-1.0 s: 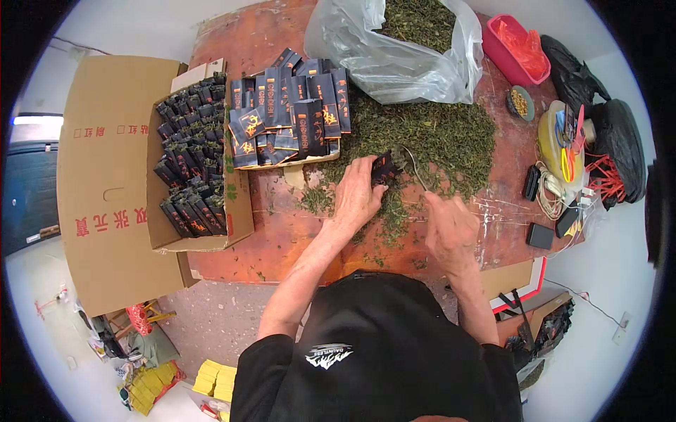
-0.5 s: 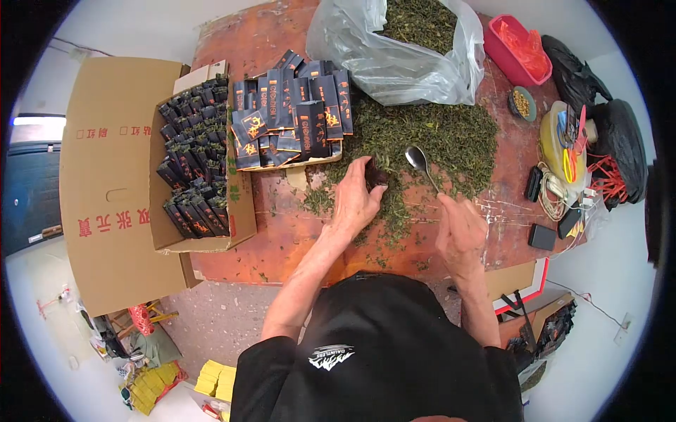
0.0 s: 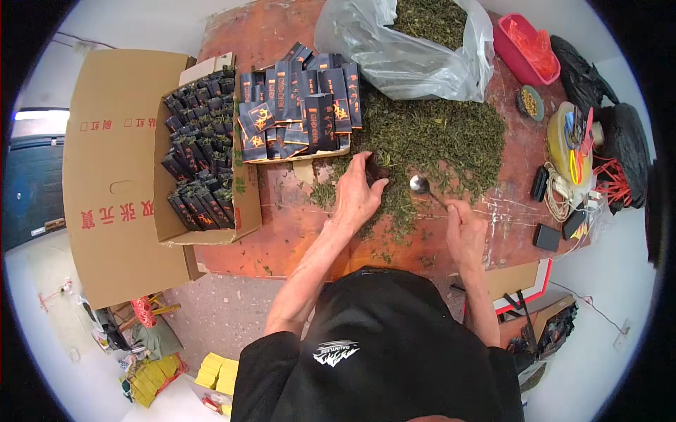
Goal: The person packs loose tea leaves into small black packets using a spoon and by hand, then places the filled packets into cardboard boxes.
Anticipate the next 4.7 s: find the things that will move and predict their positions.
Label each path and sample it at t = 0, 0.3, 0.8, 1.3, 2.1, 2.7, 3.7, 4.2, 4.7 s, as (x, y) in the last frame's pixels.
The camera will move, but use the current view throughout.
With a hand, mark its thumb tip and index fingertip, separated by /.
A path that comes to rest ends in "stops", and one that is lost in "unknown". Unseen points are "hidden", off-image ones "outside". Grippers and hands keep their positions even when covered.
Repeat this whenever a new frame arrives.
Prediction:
metal spoon: (427, 190) (411, 181) (411, 174) (414, 171) (414, 172) (413, 174) (418, 177) (445, 179) (438, 167)
small black tea packet: (375, 171) (374, 172) (376, 170) (217, 197) (184, 210) hidden hidden hidden hidden
small black tea packet: (320, 120) (320, 120) (320, 120) (320, 120) (320, 120) (320, 120) (336, 111) (321, 115) (390, 173)
left hand: (383, 181)/(366, 154) (380, 181)/(364, 156) (383, 182)/(365, 153) (254, 202)/(177, 185) (197, 218)/(171, 207) (295, 156)/(266, 133) (332, 136)/(317, 114) (336, 137)/(301, 103) (389, 191)/(378, 158)
right hand: (452, 209)/(449, 205) (439, 195)/(434, 193) (438, 190)/(433, 186) (444, 186)/(438, 182) (442, 189)/(436, 185) (442, 193)/(437, 189) (446, 196)/(441, 193) (469, 197)/(465, 192) (452, 175)/(445, 171)

